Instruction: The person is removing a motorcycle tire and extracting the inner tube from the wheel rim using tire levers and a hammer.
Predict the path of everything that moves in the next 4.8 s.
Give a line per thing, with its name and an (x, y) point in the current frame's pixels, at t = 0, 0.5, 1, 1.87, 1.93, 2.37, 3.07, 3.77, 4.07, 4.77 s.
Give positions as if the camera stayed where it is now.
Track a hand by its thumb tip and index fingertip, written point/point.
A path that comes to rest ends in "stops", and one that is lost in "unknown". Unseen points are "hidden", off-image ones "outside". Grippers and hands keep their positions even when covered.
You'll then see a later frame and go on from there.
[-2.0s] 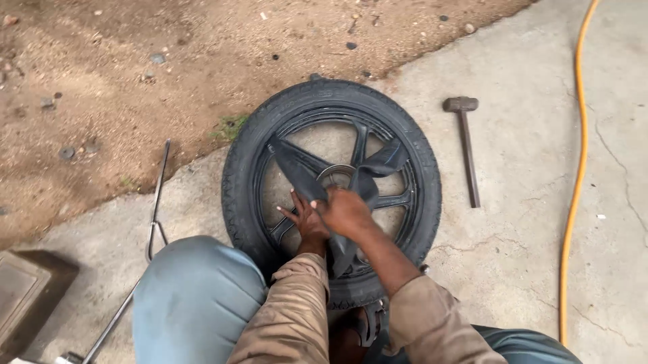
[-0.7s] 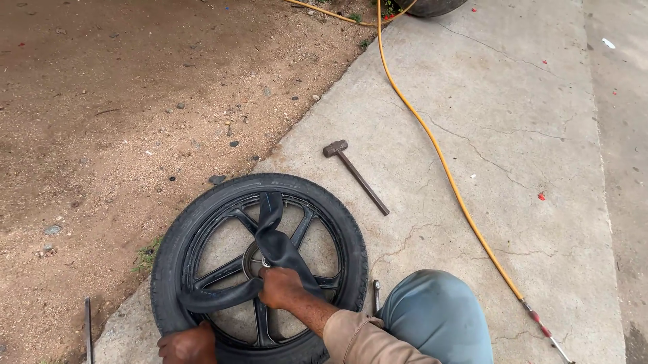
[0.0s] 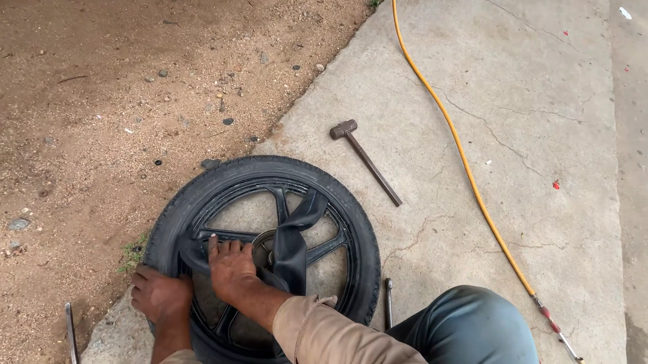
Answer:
black rubber inner tube: (281, 253) (278, 254) (289, 256) (288, 266) (294, 269) (287, 272) (274, 279) (296, 254) (265, 277) (289, 276)
motorcycle wheel with black tire: (265, 261) (252, 269) (259, 268) (268, 275) (274, 279) (258, 279) (243, 294) (258, 299) (240, 315) (256, 296)
left hand: (183, 277)/(135, 268) (246, 293)/(217, 279) (261, 301)/(229, 278) (231, 295)/(231, 283) (230, 297)/(235, 282) (255, 288)/(243, 271) (270, 278)/(258, 255) (268, 270)/(230, 272) (236, 288)/(224, 289) (217, 287)/(219, 288)
right hand: (221, 273)/(215, 238) (219, 250)/(224, 244) (220, 264)/(229, 262) (219, 276)/(228, 270) (220, 278)/(230, 272) (224, 297)/(235, 261) (251, 305)/(261, 293) (286, 235)/(285, 217) (197, 304)/(189, 258) (215, 297)/(223, 285)

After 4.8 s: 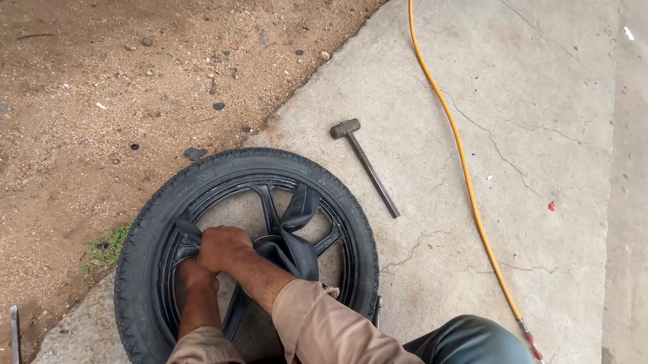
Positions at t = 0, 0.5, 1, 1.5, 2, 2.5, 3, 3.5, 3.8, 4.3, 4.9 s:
black rubber inner tube: (283, 248) (285, 256) (270, 267) (276, 256) (280, 278) (267, 253) (260, 259) (261, 269) (263, 277) stops
motorcycle wheel with black tire: (247, 265) (248, 271) (279, 320) (279, 320) (279, 320) (248, 284) (242, 281) (231, 280) (228, 285) stops
left hand: (203, 251)/(205, 252) (203, 262)/(202, 272) (220, 279)/(207, 269) (263, 261)/(239, 246) (266, 267)/(249, 260) (259, 291)/(255, 284) (241, 313)/(204, 279) (264, 307)/(204, 273) (268, 305)/(205, 272) (269, 304)/(206, 269) (269, 301)/(204, 266)
right hand: (205, 262)/(213, 251) (194, 268)/(207, 254) (239, 275)/(242, 260) (269, 279)/(271, 258) (271, 289)/(267, 265) (198, 256)/(201, 229) (204, 264)/(203, 251) (222, 273)/(224, 252) (232, 280)/(236, 257) (239, 282)/(249, 257) (257, 296)/(266, 271)

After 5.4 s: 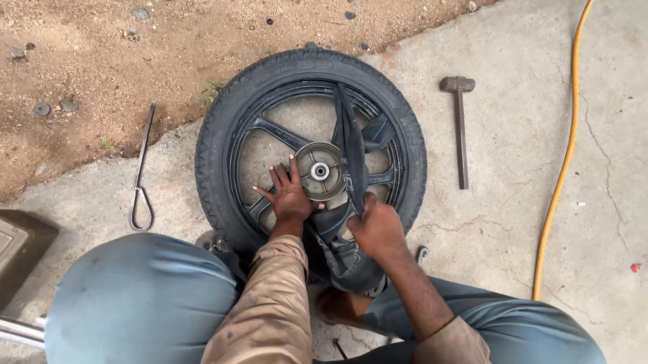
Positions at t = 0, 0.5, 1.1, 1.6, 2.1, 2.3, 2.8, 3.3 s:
black rubber inner tube: (352, 192) (365, 204) (360, 173) (361, 172) (326, 177) (318, 185) (324, 163) (323, 174)
motorcycle wheel with black tire: (312, 167) (304, 162) (300, 164) (322, 184) (321, 182) (319, 185) (321, 182) (316, 179)
left hand: (325, 209)/(289, 156) (317, 207)/(280, 156) (289, 208)/(262, 197) (309, 212)/(287, 204) (310, 208)/(285, 171) (311, 208)/(287, 169) (298, 201)/(284, 174) (298, 203)/(284, 168)
right hand: (352, 225)/(368, 200) (366, 259)/(376, 245) (333, 216)/(338, 203) (372, 211)/(369, 199) (320, 240)/(331, 230) (315, 174)/(340, 185) (297, 149)/(315, 125) (300, 172)/(304, 159)

